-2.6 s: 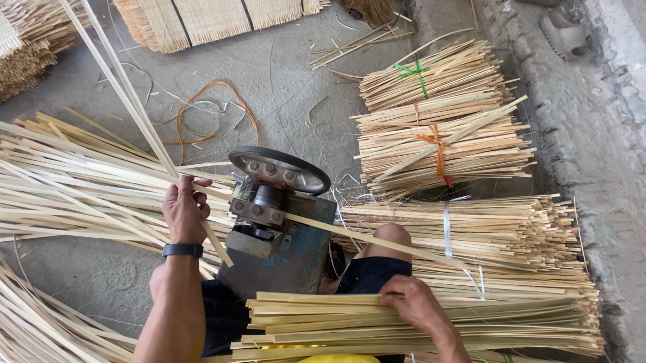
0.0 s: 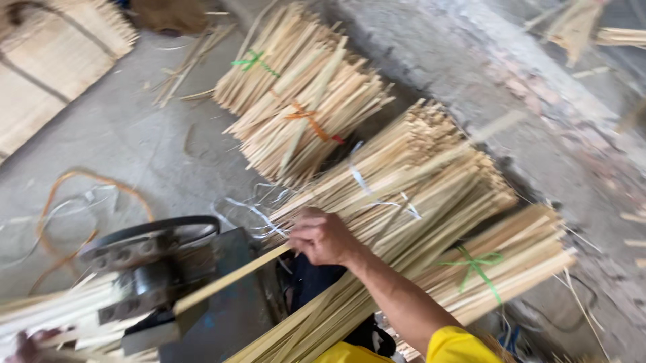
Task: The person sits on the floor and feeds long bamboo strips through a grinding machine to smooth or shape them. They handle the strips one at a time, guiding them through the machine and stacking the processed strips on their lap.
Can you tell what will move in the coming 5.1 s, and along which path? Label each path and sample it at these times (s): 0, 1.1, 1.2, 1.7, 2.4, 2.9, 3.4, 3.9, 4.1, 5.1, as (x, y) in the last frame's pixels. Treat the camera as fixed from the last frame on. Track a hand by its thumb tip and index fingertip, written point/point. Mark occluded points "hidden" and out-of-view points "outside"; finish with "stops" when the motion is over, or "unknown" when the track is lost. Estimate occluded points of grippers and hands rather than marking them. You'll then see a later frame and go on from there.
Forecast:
bamboo strip: hidden (214, 273) (143, 300) hidden hidden hidden hidden hidden hidden hidden
bamboo strip: hidden hidden hidden (374, 224) (268, 258) outside hidden hidden hidden hidden
bamboo strip: hidden hidden hidden (328, 269) (349, 260) (341, 235) hidden hidden hidden hidden
bamboo strip: hidden hidden hidden hidden hidden hidden (365, 224) (271, 249) (191, 283) hidden
right hand: (290, 241)/(294, 243) (331, 307)/(326, 299) (327, 299)/(325, 296) (323, 250)/(318, 245) (311, 293)/(308, 281) (321, 251)/(318, 244) (313, 245)/(314, 238) (319, 316)/(316, 303) (324, 312)/(324, 308) (321, 246)/(320, 235)

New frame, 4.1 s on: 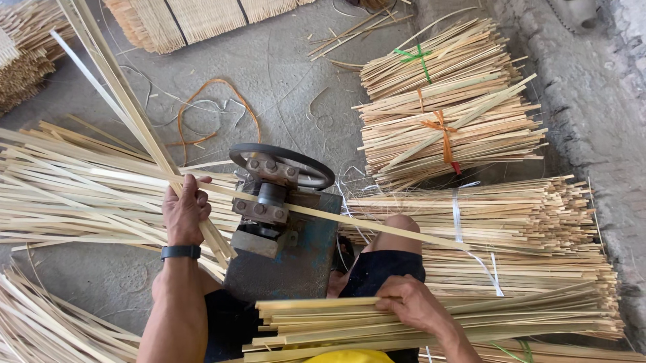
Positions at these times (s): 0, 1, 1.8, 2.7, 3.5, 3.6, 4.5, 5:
bunch of pale bamboo strips: (131, 116) (86, 149) (129, 115) (124, 122) (138, 134) (142, 135) (103, 137) (138, 118)
bamboo strip: hidden (464, 249) (339, 219) hidden hidden hidden hidden hidden
bamboo strip: hidden hidden hidden hidden (420, 295) (420, 295) (405, 291) (413, 298)
bamboo strip: hidden hidden hidden hidden hidden hidden (456, 254) (313, 216)
left hand: (186, 175)/(194, 181) (153, 184)/(163, 185) (186, 177)/(201, 182) (181, 179)/(190, 183) (185, 183)/(196, 188) (186, 184)/(196, 189) (166, 180)/(170, 185) (192, 176)/(200, 183)
right hand: (377, 302)/(377, 298) (414, 246)/(415, 236) (374, 295)/(375, 282) (381, 298)/(380, 289) (398, 332)/(398, 314) (409, 342)/(405, 320) (371, 242)/(369, 229) (377, 293)/(378, 287)

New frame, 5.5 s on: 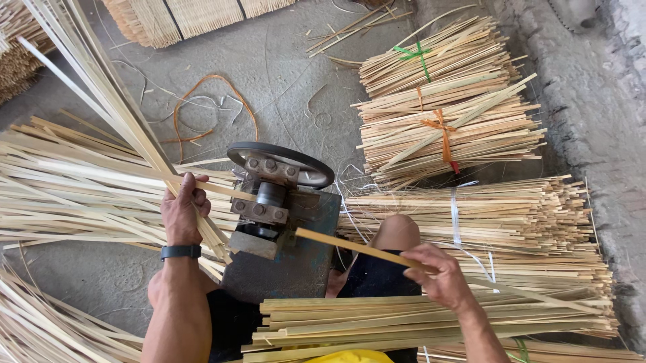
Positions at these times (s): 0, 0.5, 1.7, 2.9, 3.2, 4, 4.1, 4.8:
bunch of pale bamboo strips: (126, 116) (88, 136) (125, 117) (129, 112) (131, 116) (99, 135) (85, 137) (103, 136)
bamboo strip: (439, 270) (464, 256) hidden hidden hidden hidden hidden hidden
bamboo strip: hidden hidden (414, 293) (412, 286) (428, 253) hidden hidden hidden
bamboo strip: hidden hidden hidden hidden hidden (461, 258) (460, 258) (193, 184)
left hand: (187, 176)/(192, 179) (160, 179)/(171, 182) (187, 174)/(194, 178) (191, 175)/(191, 177) (192, 177)/(190, 178) (170, 180)/(173, 183) (165, 180)/(169, 186) (179, 180)/(177, 180)
right hand: (408, 271)/(404, 264) (395, 240)/(394, 239) (402, 253)/(402, 243) (381, 286)/(377, 282) (409, 259)/(407, 250) (381, 244)/(377, 235) (370, 248)/(367, 237) (396, 282)/(392, 277)

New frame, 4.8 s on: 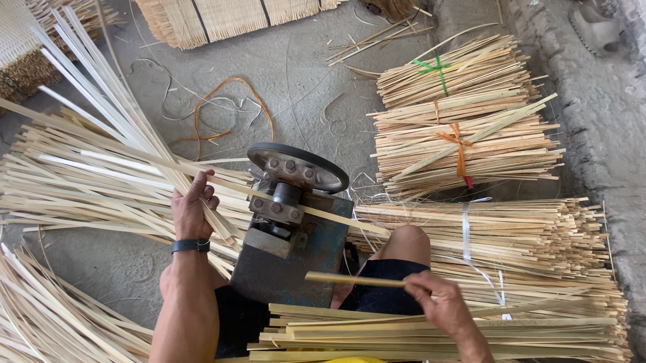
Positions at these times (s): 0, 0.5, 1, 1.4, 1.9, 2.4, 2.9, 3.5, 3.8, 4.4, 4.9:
bunch of pale bamboo strips: (131, 126) (141, 137) (114, 128) (145, 118) (140, 120) (124, 131) (150, 121) (152, 113) (138, 130) (147, 117) (154, 118)
bamboo strip: (434, 288) (476, 265) (352, 228) (202, 175) hidden hidden hidden hidden hidden hidden hidden
bamboo strip: hidden hidden hidden (430, 299) (434, 279) (474, 276) (305, 209) (145, 157) hidden hidden hidden
bamboo strip: hidden hidden hidden hidden hidden hidden (419, 300) (454, 290) (480, 274) (347, 226) (184, 170)
left hand: (199, 174)/(197, 174) (180, 174)/(189, 176) (193, 177)/(184, 177) (208, 173)/(204, 173) (202, 174)/(199, 173) (190, 174)/(188, 178) (212, 172)/(207, 173) (207, 170)/(208, 172) (192, 171)/(193, 173) (209, 172)/(202, 170) (207, 173)/(205, 172)
right hand: (406, 290)/(402, 284) (392, 245)/(390, 241) (382, 314)/(381, 306) (399, 300)/(393, 290) (411, 281)/(405, 273) (383, 249)/(376, 238) (388, 295)/(386, 289) (406, 296)/(404, 286) (417, 259)/(416, 250) (391, 313)/(389, 298) (427, 270)/(424, 263)

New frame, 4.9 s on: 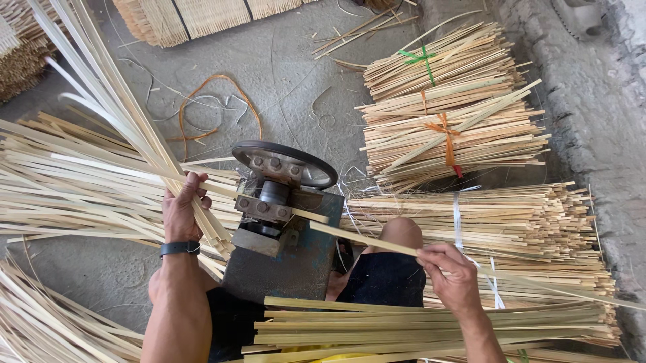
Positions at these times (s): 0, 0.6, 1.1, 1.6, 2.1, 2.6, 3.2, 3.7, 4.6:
bunch of pale bamboo strips: (131, 121) (106, 138) (129, 124) (130, 121) (126, 136) (141, 129) (136, 132) outside outside
bamboo strip: (459, 264) (421, 234) (221, 186) hidden hidden hidden hidden hidden hidden
bamboo strip: hidden hidden (423, 290) (455, 257) (463, 264) (283, 204) (39, 157) hidden hidden
left hand: (190, 175)/(189, 174) (172, 178)/(171, 180) (191, 175)/(184, 170) (185, 174)/(183, 172) (177, 175)/(179, 180) (198, 179)/(196, 171) (195, 182)/(189, 177) (51, 270)/(53, 270) outside
right hand: (418, 263)/(414, 256) (360, 264)/(359, 253) (386, 285)/(383, 283) (406, 258)/(406, 250) (370, 246)/(368, 240) (367, 292)/(367, 285) (366, 305)/(364, 296) (363, 298)/(362, 292) (391, 299)/(392, 274)

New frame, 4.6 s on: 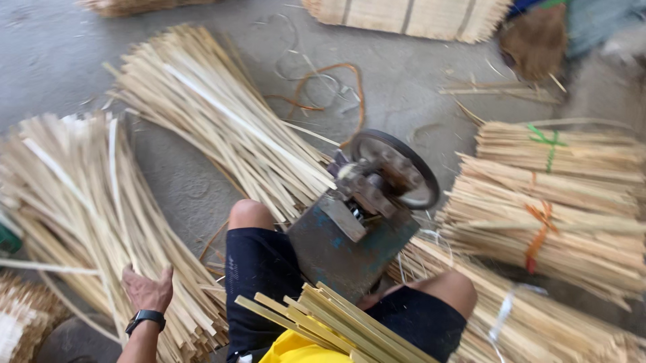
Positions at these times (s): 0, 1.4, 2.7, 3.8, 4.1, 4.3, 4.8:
small bunch of pale bamboo strips: hidden hidden hidden (321, 69) (313, 69) (275, 63) (281, 71)
bamboo strip: hidden (543, 352) (293, 120) hidden hidden hidden hidden
bamboo strip: hidden hidden (574, 355) (356, 172) (291, 106) hidden hidden
bamboo strip: hidden hidden hidden (477, 331) (541, 340) (542, 340) (417, 238)
left hand: (171, 265)/(126, 265) (351, 264)/(350, 239) (301, 126)/(302, 116) (325, 131)/(328, 133) (317, 125)/(320, 127) (289, 111)/(295, 114) (308, 125)/(306, 130)
right hand: (420, 345)/(430, 323) (466, 293)/(472, 284) (481, 297)/(479, 288) (451, 315)/(446, 307) (480, 301)/(479, 289) (465, 287)/(460, 274) (419, 325)/(419, 316)

